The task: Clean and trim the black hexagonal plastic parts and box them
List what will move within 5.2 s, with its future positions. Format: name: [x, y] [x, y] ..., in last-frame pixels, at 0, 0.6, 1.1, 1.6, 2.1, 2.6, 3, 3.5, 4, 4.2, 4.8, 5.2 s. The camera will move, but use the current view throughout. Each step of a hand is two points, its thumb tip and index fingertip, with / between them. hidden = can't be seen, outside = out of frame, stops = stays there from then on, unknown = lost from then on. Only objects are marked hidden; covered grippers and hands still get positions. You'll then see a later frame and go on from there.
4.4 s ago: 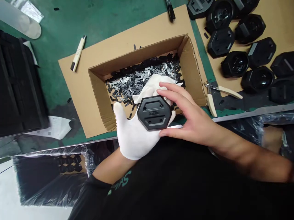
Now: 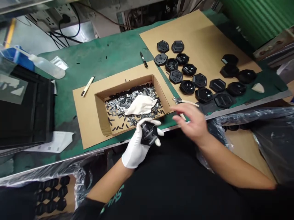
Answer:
black hexagonal plastic part: [148, 133] [130, 128] [126, 130] [126, 129] [125, 126] [123, 123] [122, 125] [106, 121] [112, 126] [109, 125] [98, 123] [107, 131]
cream-handled cutting pliers: [182, 104] [178, 114] [135, 132] [134, 130] [135, 127] [145, 105] [155, 101] [159, 89] [155, 94] stops
white wiping cloth: [141, 105] [141, 105] [141, 105] [141, 105] [141, 105] [141, 105] [141, 105] [138, 107] [114, 116] [120, 113] [130, 119] [143, 106]
left hand: [140, 121]/[152, 122] [107, 118]/[127, 114] [101, 123]/[122, 117] [101, 122]/[124, 116] [104, 118]/[124, 115] [102, 113]/[121, 110] [103, 113]/[124, 113] [110, 114]/[115, 113] [101, 105]/[118, 103] unknown
right hand: [170, 119]/[168, 110] [174, 126]/[170, 106] [140, 143]/[132, 123] [140, 141]/[128, 121] [138, 135]/[130, 120] [142, 117]/[140, 97] [148, 110]/[153, 93] [144, 108]/[144, 106] [124, 124]/[115, 131] [131, 124]/[117, 132] [140, 120]/[133, 122] [131, 128]/[123, 123]

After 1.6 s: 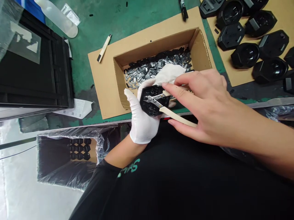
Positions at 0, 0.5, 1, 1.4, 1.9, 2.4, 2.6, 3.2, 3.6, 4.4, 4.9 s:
black hexagonal plastic part: [154, 100] [152, 97] [149, 94] [150, 95] [129, 87] [133, 97] [130, 95] [120, 89] [130, 99] [150, 111] [158, 110]
cream-handled cutting pliers: [165, 104] [164, 101] [185, 71] [191, 71] [201, 53] [194, 60] stops
white wiping cloth: [169, 74] [169, 74] [169, 74] [169, 74] [163, 78] [137, 83] [145, 81] [155, 92] [172, 77] stops
left hand: [123, 87]/[154, 83] [126, 82]/[153, 82] [122, 78]/[148, 75] [125, 77]/[155, 78] [134, 78]/[141, 78] [121, 67]/[142, 67] unknown
right hand: [170, 118]/[160, 90] [168, 110]/[159, 90] [181, 85]/[181, 56] [181, 82]/[192, 57] [171, 80]/[172, 77] [151, 95]/[138, 103] [160, 96]/[141, 103] [173, 91]/[162, 93] [164, 100]/[153, 92] [153, 135]/[140, 92] [162, 139]/[155, 86]

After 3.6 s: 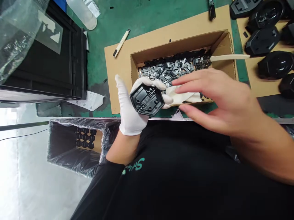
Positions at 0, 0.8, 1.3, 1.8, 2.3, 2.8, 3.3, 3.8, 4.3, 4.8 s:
black hexagonal plastic part: [147, 100] [167, 114] [175, 114] [186, 98] [194, 100] [198, 108] [196, 109] [195, 111] [188, 109] [189, 108]
left hand: [114, 75]/[151, 87] [143, 76]/[172, 88] [146, 80]/[178, 89] [172, 93]/[183, 90] unknown
right hand: [181, 104]/[171, 95] [168, 139]/[161, 95] [178, 144]/[180, 91] [195, 117]/[181, 72] [192, 128]/[183, 83] [200, 109]/[186, 97] [214, 91]/[190, 99] [214, 110]/[186, 97] [202, 121]/[178, 88] [198, 124]/[179, 87]

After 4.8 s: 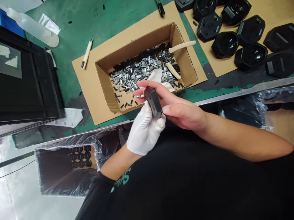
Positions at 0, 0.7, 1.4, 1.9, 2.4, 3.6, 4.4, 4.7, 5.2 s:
black hexagonal plastic part: [153, 103] [156, 107] [157, 108] [157, 110] [162, 112] [160, 113] [160, 112] [157, 110] [156, 108]
left hand: [154, 105]/[154, 102] [154, 102]/[157, 112] [158, 102]/[154, 111] unknown
right hand: [160, 117]/[137, 86] [158, 109]/[147, 99] [156, 107]/[147, 100] [156, 136]/[142, 93] [162, 136]/[154, 87] [162, 137]/[147, 96] [167, 115]/[142, 95] [164, 118]/[141, 92] [166, 117]/[141, 89]

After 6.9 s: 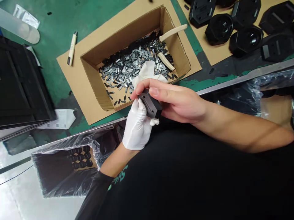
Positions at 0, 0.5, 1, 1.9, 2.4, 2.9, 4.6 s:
black hexagonal plastic part: [150, 105] [146, 99] [143, 98] [147, 102] [144, 99] [152, 103] [159, 124]
left hand: [146, 95]/[148, 97] [140, 96]/[145, 99] [139, 95]/[142, 96] [145, 94]/[143, 95] [139, 95]/[144, 97] [151, 91]/[148, 99] [139, 100]/[143, 98]
right hand: [144, 88]/[137, 94] [155, 104]/[130, 84] [154, 103]/[124, 83] [146, 96]/[139, 95] [157, 109]/[126, 90] [145, 85]/[139, 96] [160, 106]/[157, 121]

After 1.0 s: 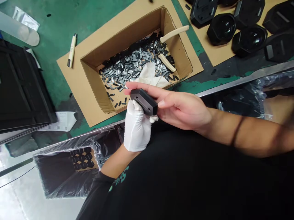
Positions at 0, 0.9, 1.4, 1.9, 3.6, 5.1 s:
black hexagonal plastic part: [144, 102] [149, 105] [146, 103] [154, 108] [161, 128] [146, 113]
left hand: [140, 98]/[143, 100] [146, 98]/[144, 98] [140, 98]/[145, 100] [153, 96]/[150, 102] [140, 103]/[144, 100] [118, 98]/[139, 90]
right hand: [156, 107]/[125, 87] [147, 101]/[141, 99] [160, 114]/[128, 95] [147, 91]/[140, 101] [163, 113]/[160, 127] [154, 102]/[154, 93]

